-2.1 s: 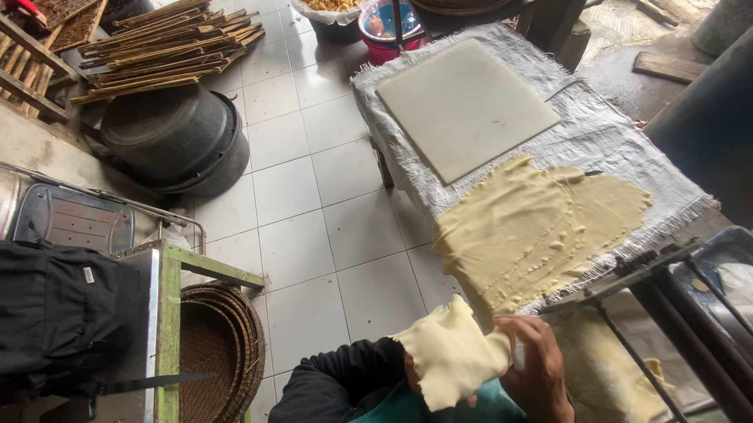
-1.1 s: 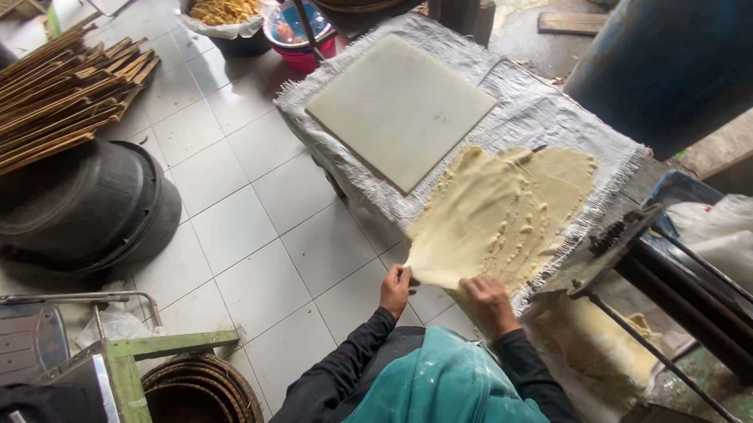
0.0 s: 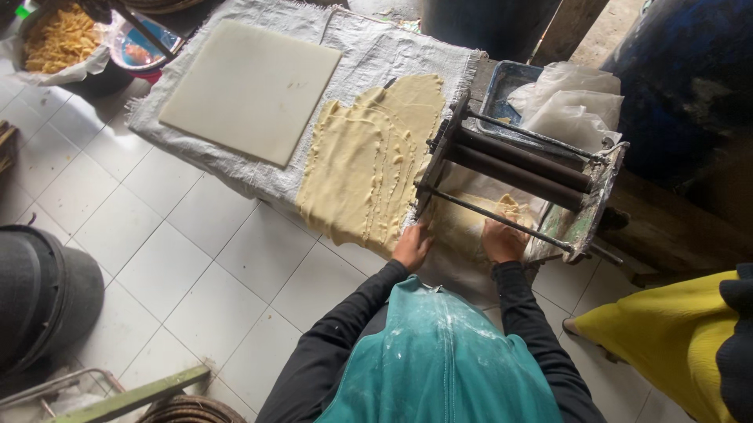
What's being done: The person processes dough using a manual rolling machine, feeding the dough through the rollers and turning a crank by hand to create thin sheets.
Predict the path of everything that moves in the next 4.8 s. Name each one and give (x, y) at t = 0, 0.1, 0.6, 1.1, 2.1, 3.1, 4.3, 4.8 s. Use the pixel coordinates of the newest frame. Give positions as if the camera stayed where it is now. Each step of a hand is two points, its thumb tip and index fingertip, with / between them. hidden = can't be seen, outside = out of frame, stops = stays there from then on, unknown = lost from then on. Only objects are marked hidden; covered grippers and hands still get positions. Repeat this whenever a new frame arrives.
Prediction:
long yellow dough sheet: (465, 229) (466, 228) (472, 232) (463, 223) (513, 176) (543, 140) (552, 133) (504, 149)
metal crank handle: (602, 250) (602, 250) (602, 250) (602, 250) (602, 250) (602, 250) (704, 174) (679, 163)
left hand: (432, 240)/(426, 228) (439, 233)/(429, 221) (438, 222)/(428, 218) (437, 231)/(431, 221) (552, 137)/(551, 122) (586, 124)/(584, 107) (511, 202)/(526, 195) (505, 165)/(523, 164)
right hand: (487, 221)/(497, 215) (487, 220)/(496, 213) (494, 205)/(498, 203) (469, 210)/(481, 203) (560, 175)/(568, 173) (563, 256)/(601, 238) outside (724, 127)/(745, 140)

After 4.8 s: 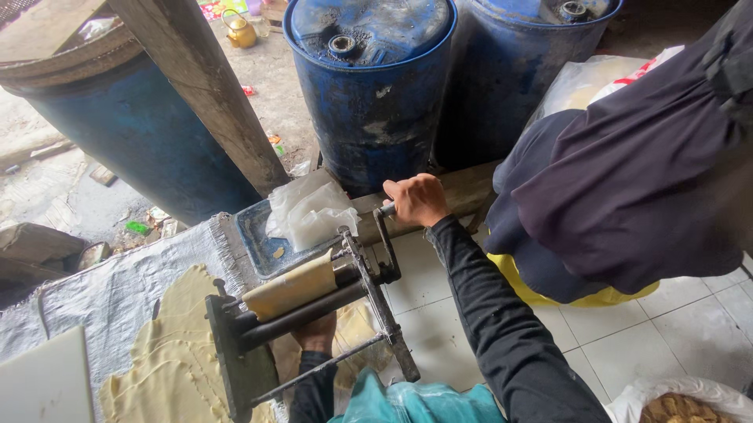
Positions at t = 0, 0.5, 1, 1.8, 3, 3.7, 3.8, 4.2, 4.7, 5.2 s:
long yellow dough sheet: (291, 288) (295, 284) (302, 300) (311, 298) (317, 322) (322, 327) (322, 329) (318, 339) (320, 334) (324, 343)
metal crank handle: (385, 235) (385, 228) (388, 250) (420, 309) (408, 272) (411, 324) (412, 329) (387, 252) (406, 298) (423, 298)
left hand: (300, 302)/(314, 286) (288, 306)/(299, 293) (305, 311)/(310, 307) (301, 340)/(308, 335) (323, 394)/(311, 389) (325, 397)/(315, 393) (326, 398)/(317, 394) (324, 398)/(316, 389) (323, 399)/(311, 392) (327, 407)/(317, 393)
right hand: (385, 197)/(401, 198) (383, 188)/(395, 188) (385, 212)/(388, 212) (445, 299)/(465, 304) (424, 238)/(442, 245) (435, 354)/(442, 348) (441, 340)/(453, 343) (387, 214)/(406, 216) (414, 324)/(421, 321) (440, 264)/(458, 272)

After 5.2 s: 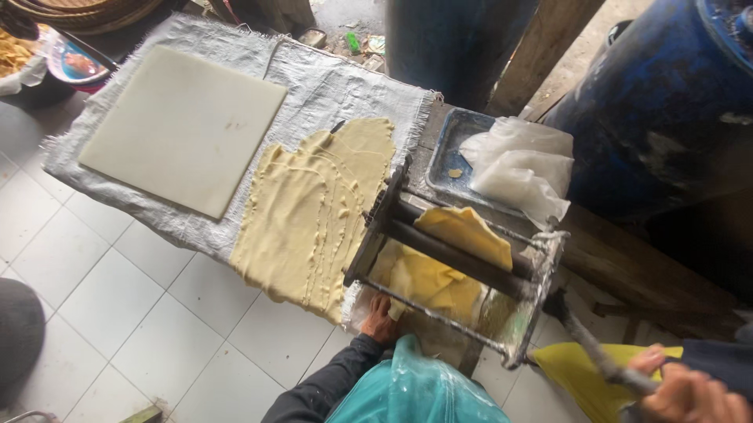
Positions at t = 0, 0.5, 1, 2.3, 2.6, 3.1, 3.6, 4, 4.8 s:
long yellow dough sheet: (441, 276) (439, 294) (437, 286) (442, 277) (442, 285) (437, 301) (439, 324) (411, 396) (263, 331)
metal crank handle: (588, 343) (566, 296) (550, 377) (579, 360) (616, 285) (541, 314) (596, 340) (580, 235) (565, 323)
left hand: (403, 320)/(405, 304) (401, 327)/(403, 307) (401, 324)/(401, 312) (405, 300)/(404, 294) (407, 313)/(408, 307) (406, 336)/(411, 327) (404, 374)/(409, 360) outside (241, 359)/(248, 342)
right hand: (642, 336)/(654, 360) (562, 272)/(571, 282) (560, 417)/outside (613, 387)/(630, 417) (697, 269)/(691, 284) (529, 325)/(538, 344) (643, 366)/(656, 378) (596, 244)/(611, 238) (260, 340)/(266, 317)

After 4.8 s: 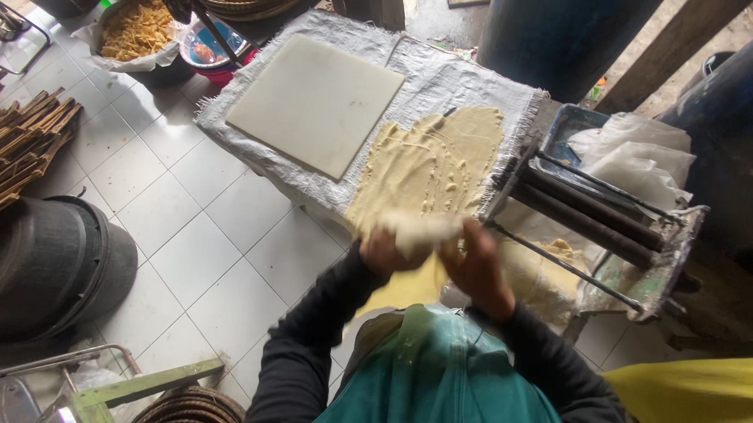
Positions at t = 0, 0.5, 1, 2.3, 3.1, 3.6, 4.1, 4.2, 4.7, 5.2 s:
long yellow dough sheet: (412, 253) (405, 138) (401, 205) (431, 185) stops
small yellow dough piece: hidden hidden hidden (521, 272) (519, 271) (524, 268) (527, 261) (530, 263) (573, 290) (602, 201)
left hand: (432, 245)/(445, 229) (349, 164)/(352, 160) (357, 286)/(363, 294) (510, 276)/(498, 268) (509, 273)/(504, 275) (522, 267)/(507, 263) (526, 262)/(525, 257) (524, 271)/(525, 264) (567, 271)/(568, 261) (587, 188)/(596, 183)
right hand: (437, 240)/(448, 220) (440, 160)/(445, 160) (419, 293)/(416, 284) (533, 255)/(537, 244) (538, 256)/(538, 247) (541, 253)/(539, 250) (546, 252)/(545, 244) (545, 260)/(543, 248) (610, 314)/(602, 296) (639, 210)/(637, 201)

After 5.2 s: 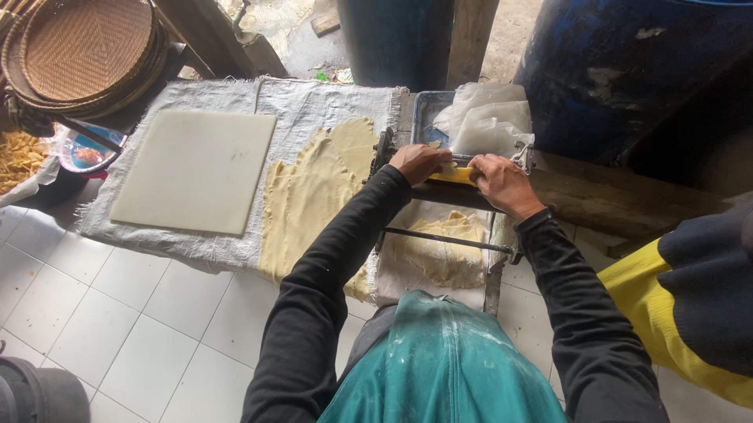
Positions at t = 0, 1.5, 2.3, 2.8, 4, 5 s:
small yellow dough piece: (454, 175) (441, 188) (439, 181) (440, 188) (436, 229) (401, 300)
metal crank handle: hidden (555, 255) (569, 201) (541, 204) (536, 208) (548, 198)
left hand: (440, 167)/(445, 161) (416, 267)/(430, 271) (426, 196)/(436, 189) (422, 204)/(431, 195) (410, 235)/(423, 234) (390, 288)/(394, 287)
right hand: (477, 176)/(473, 168) (598, 270)/(611, 279) (627, 179)/(626, 183) (555, 188)/(553, 181) (551, 191)/(552, 189) (567, 179)/(565, 178)

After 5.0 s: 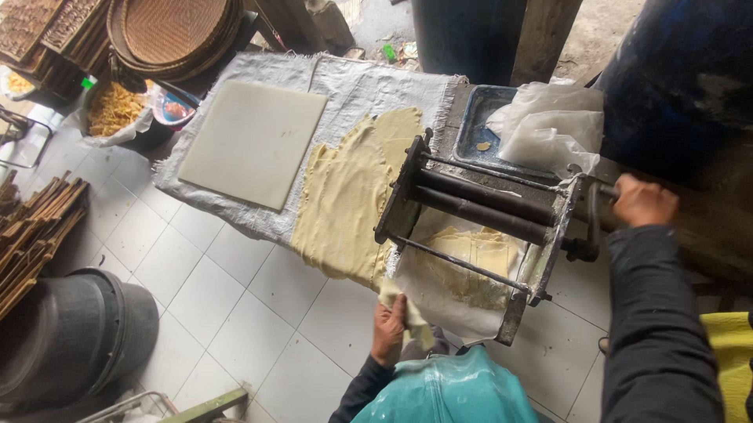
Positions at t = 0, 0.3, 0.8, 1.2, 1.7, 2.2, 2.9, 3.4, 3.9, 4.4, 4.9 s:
small yellow dough piece: (406, 313) (352, 289) (328, 221) (328, 233) (328, 233) (328, 233) (328, 233) (328, 233) (328, 233) hidden hidden
folded yellow dough piece: hidden hidden hidden hidden (441, 247) (444, 249) (445, 250) (440, 257) (433, 277) (492, 204) (496, 189)
metal crank handle: (593, 217) (570, 251) (577, 260) stops
left hand: (399, 296)/(404, 295) (338, 274)/(339, 266) (309, 236)/(308, 235) (322, 269)/(321, 271) (425, 262)/(418, 246) (431, 254)/(432, 253) (435, 254)/(428, 244) (433, 262)/(426, 248) (436, 265)/(434, 253) (503, 186)/(506, 183) (507, 182)/(501, 171)
right hand: (622, 196)/(620, 194) (559, 260)/(572, 277) (551, 294)/(561, 291) (545, 303)/(546, 300) (450, 242)/(460, 229) (453, 243)/(462, 235) (454, 244)/(456, 236) (448, 252)/(451, 251) (457, 295)/(457, 277) (590, 300)/(595, 291) (568, 277)/(597, 253)

